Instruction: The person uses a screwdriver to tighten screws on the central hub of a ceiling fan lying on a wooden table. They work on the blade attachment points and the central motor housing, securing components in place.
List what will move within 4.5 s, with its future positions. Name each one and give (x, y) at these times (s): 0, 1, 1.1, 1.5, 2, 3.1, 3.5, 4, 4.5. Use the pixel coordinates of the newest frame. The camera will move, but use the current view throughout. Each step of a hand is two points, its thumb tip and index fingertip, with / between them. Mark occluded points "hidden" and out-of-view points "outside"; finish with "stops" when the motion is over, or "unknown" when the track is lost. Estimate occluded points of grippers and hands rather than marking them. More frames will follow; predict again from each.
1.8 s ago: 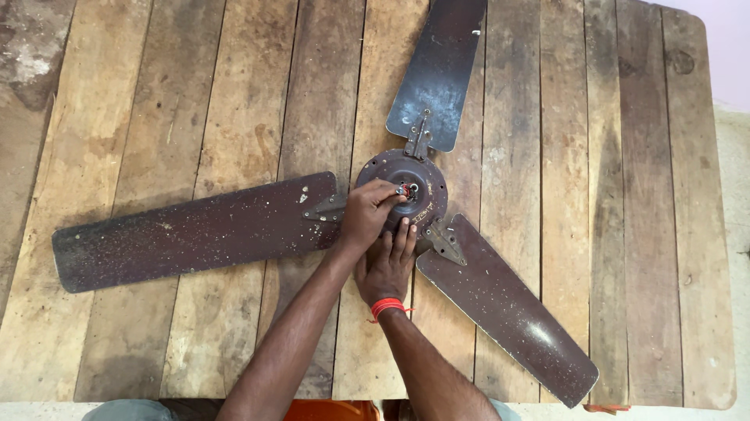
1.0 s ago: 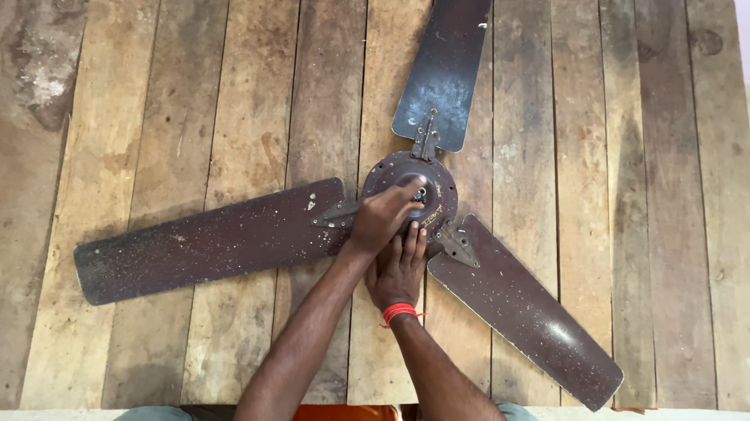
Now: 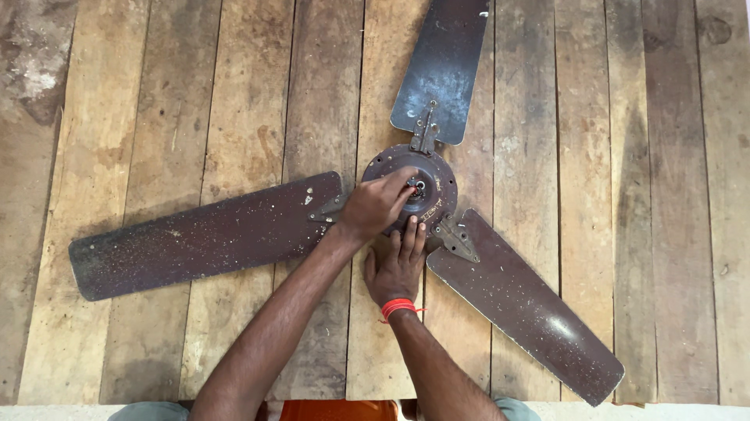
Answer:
left hand: (413, 189)/(414, 171) (408, 192)/(420, 175) (408, 189)/(420, 180) (401, 192)/(397, 189) (405, 180)/(409, 179) (403, 183)/(404, 181) (400, 185)/(403, 185) stops

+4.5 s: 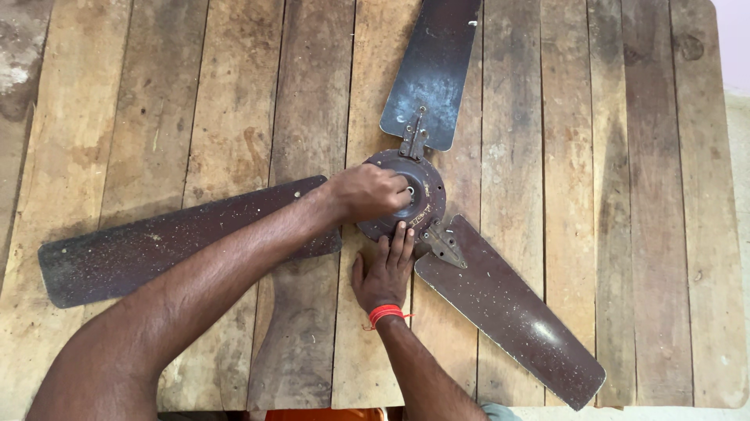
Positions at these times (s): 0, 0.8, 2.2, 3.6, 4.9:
left hand: (395, 198)/(393, 195) (384, 186)/(385, 180) (376, 201)/(382, 190) (381, 195)/(386, 186) (373, 196)/(373, 177)
right hand: (359, 257)/(384, 235) (357, 256)/(382, 235) (341, 258)/(368, 234) (339, 257)/(365, 231) (333, 258)/(367, 226)

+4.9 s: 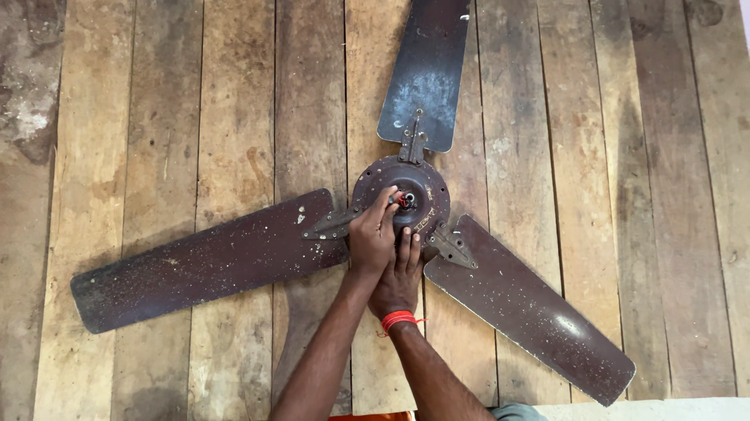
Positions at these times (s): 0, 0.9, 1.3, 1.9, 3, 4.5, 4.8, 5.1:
small metal screwdriver: (393, 200) hidden hidden hidden (398, 185) hidden hidden hidden
left hand: (394, 204)/(392, 186) (402, 208)/(405, 185) (398, 210)/(410, 186) (405, 207)/(411, 197) (403, 182)/(396, 177) (401, 204)/(391, 191) (398, 204)/(391, 191) (377, 181)/(378, 182)
right hand: (364, 268)/(392, 234) (366, 267)/(393, 238) (370, 266)/(393, 239) (371, 267)/(395, 242) (377, 263)/(400, 239) (413, 204)/(424, 197) (413, 207)/(424, 203) (418, 205)/(439, 195)

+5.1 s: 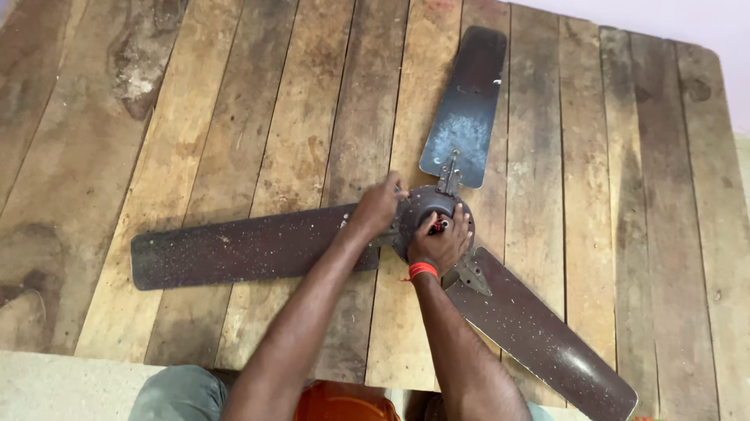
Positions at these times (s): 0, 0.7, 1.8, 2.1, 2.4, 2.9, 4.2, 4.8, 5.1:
small metal screwdriver: hidden (384, 205) (396, 207) hidden hidden hidden (391, 215) (398, 227) (402, 233)
left hand: (399, 186)/(400, 186) (392, 207)/(387, 201) (389, 209)/(402, 192) (387, 212)/(401, 200) (393, 210)/(399, 198) (389, 210)/(402, 196) (391, 215)/(395, 201) (384, 235)/(396, 226) (395, 251)/(400, 227)
right hand: (432, 212)/(451, 206) (429, 205)/(436, 208) (427, 207)/(433, 209) (430, 206)/(436, 207) (429, 207)/(436, 208) (428, 208)/(433, 209) (433, 213)/(439, 213) (425, 261)/(443, 236) (401, 255)/(399, 237)

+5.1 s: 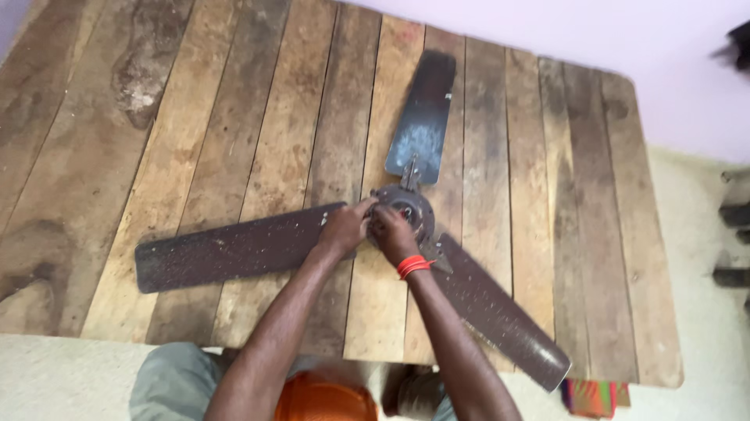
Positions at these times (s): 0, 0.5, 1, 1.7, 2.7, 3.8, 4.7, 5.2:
small metal screwdriver: (375, 208) (380, 217) (374, 206) (375, 200) (368, 195) stops
left hand: (368, 222)/(373, 203) (355, 277)/(345, 267) (349, 265)/(341, 236) (347, 250)/(339, 216) (349, 249)/(339, 216) (352, 252)/(340, 218) stops
right hand: (373, 226)/(372, 209) (374, 219)/(383, 198) (372, 207)/(379, 195) (373, 200)/(380, 193) (370, 197)/(369, 189) stops

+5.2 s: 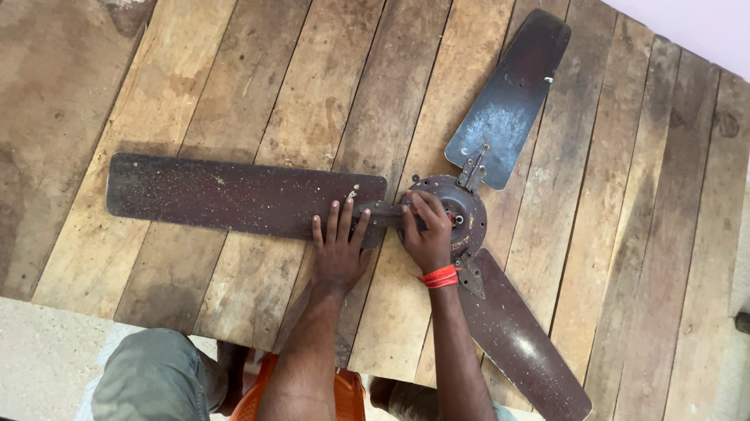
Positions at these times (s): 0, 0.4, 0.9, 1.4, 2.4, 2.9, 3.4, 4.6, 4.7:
small metal screwdriver: (408, 203) (411, 204) (411, 201) (406, 198) (424, 220) (416, 222) (413, 224) stops
right hand: (409, 207)/(410, 195) (412, 207)/(417, 199) (413, 205)/(414, 193) (407, 201)/(406, 191) (421, 222)/(430, 226) (417, 225)/(426, 229) (415, 228)/(420, 229) (412, 225)/(419, 220) (409, 225)/(416, 224)

